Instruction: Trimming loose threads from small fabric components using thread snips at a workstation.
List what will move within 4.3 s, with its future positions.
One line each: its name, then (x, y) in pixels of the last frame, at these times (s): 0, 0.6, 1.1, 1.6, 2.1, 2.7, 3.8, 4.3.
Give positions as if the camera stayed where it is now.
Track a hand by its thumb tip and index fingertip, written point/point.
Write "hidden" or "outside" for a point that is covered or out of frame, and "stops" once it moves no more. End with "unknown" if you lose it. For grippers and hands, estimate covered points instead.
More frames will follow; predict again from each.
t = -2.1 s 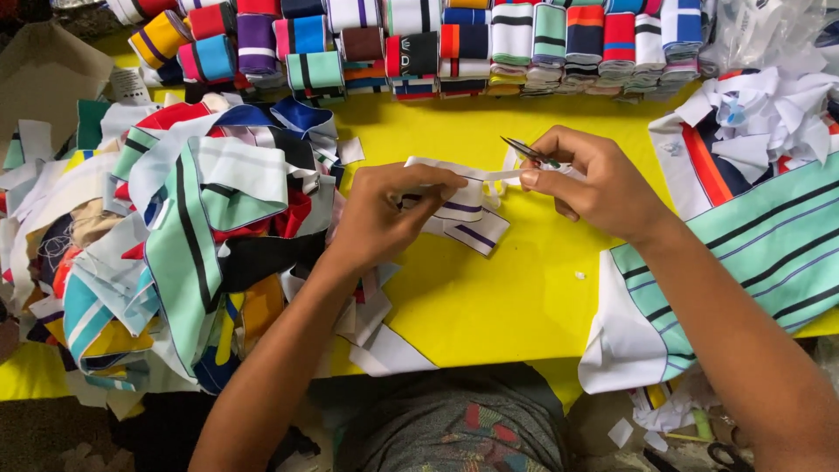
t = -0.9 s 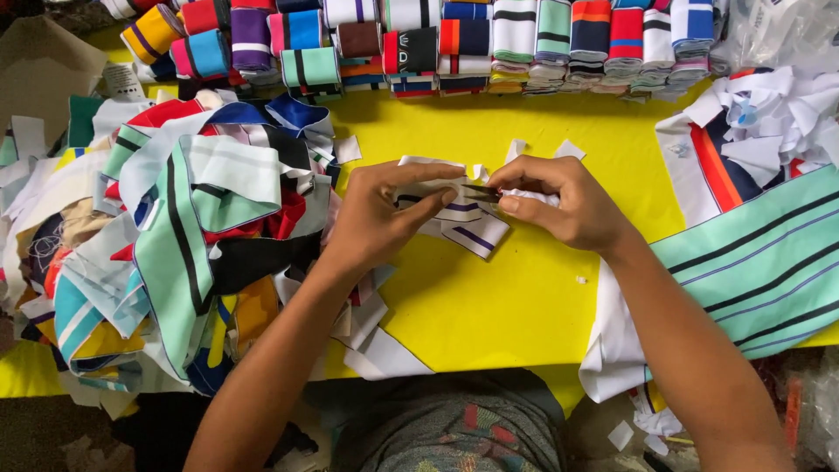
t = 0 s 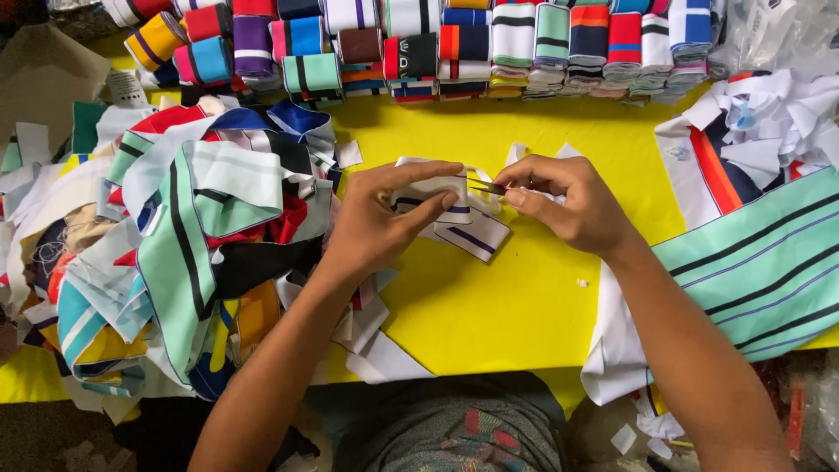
left hand: (453, 195)/(464, 163) (443, 198)/(458, 185) (432, 195)/(466, 174) (418, 191)/(462, 180) (433, 193)/(459, 180) (441, 191)/(458, 175) (455, 196)/(467, 171) (453, 195)/(464, 167)

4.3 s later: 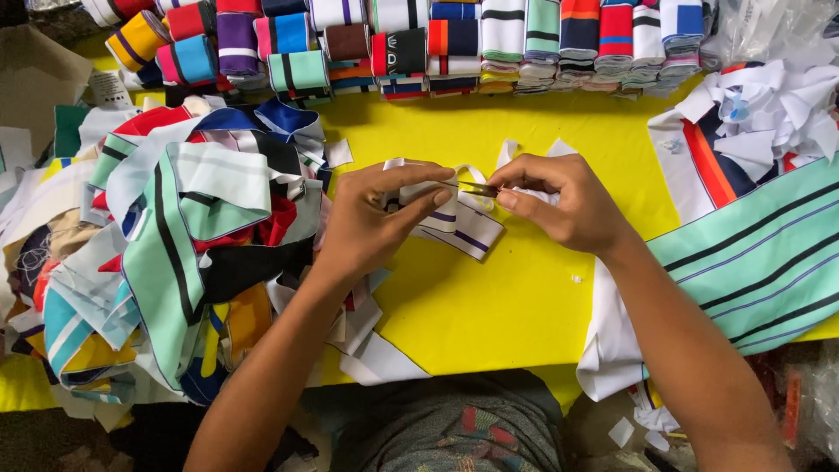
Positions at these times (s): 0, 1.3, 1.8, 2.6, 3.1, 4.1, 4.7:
thread snips: (489, 191) (478, 192) (477, 191) (474, 192) stops
right hand: (503, 194)/(488, 191) (495, 190)/(473, 193) (490, 189)/(474, 192) (485, 193)/(473, 195) stops

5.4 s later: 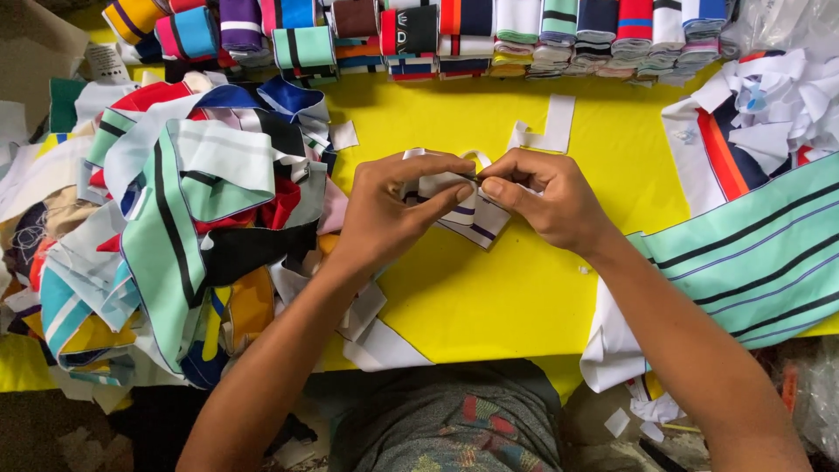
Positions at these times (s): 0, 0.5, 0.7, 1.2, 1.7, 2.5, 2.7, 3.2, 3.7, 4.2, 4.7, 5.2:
thread snips: (478, 180) (478, 179) (480, 177) (483, 178) (488, 173) (489, 170) (488, 170) (491, 170) (493, 178) (494, 182) stops
left hand: (468, 190)/(477, 156) (465, 190)/(473, 155) (450, 171)/(468, 148) (447, 172)/(459, 153) (437, 164)/(438, 142) (438, 177)/(460, 164) (439, 181)/(463, 170) (446, 174)/(460, 154) (450, 184)/(458, 156) (456, 192)/(465, 167) (457, 196)/(469, 169) (459, 201)/(476, 175)
right hand: (488, 181)/(480, 188) (491, 179)/(483, 188) (494, 179)/(485, 184) (496, 180)/(485, 185) (502, 175)/(487, 180) (508, 176)/(492, 177) (508, 176)/(492, 177) (509, 176)/(493, 177) (503, 176)/(492, 178) (506, 187)/(496, 185) (511, 186)/(500, 186) (505, 190)/(495, 192)

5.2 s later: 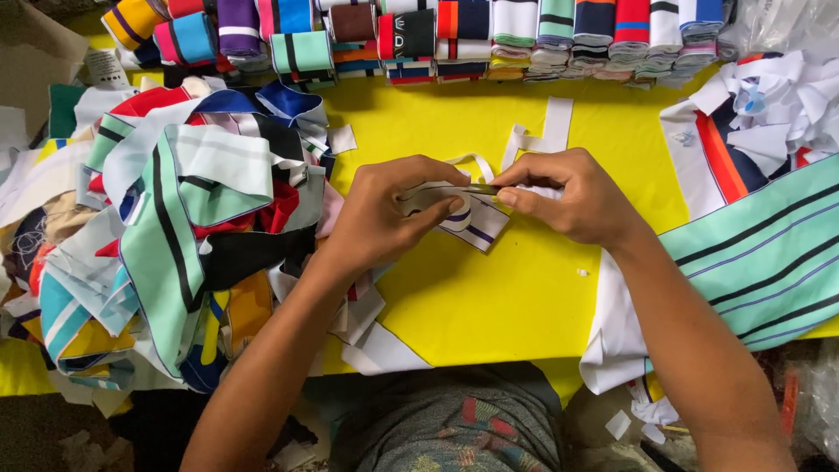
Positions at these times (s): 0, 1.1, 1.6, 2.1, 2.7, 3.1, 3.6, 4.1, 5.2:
thread snips: (490, 189) (492, 190) (489, 193) (488, 193) (484, 192) (482, 193) (484, 193) (497, 194) (525, 166)
white fabric band with purple stripe: (437, 201) (438, 202) (439, 204) (439, 206) (440, 207) (438, 207) (440, 208) (439, 198) (454, 197)
left hand: (456, 205)/(472, 179) (458, 204)/(477, 180) (459, 205)/(479, 184) (458, 207)/(478, 186) (460, 207)/(482, 184) (461, 208)/(483, 185) (461, 208)/(483, 185) (451, 195)/(473, 172) (455, 195)/(446, 183)

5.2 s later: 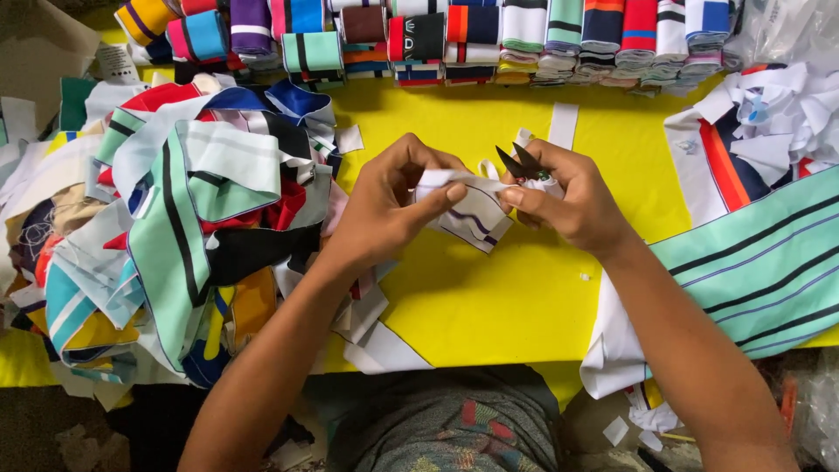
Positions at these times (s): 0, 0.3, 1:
left hand: (461, 195)/(451, 183) (442, 179)/(424, 176) (467, 200)/(483, 181)

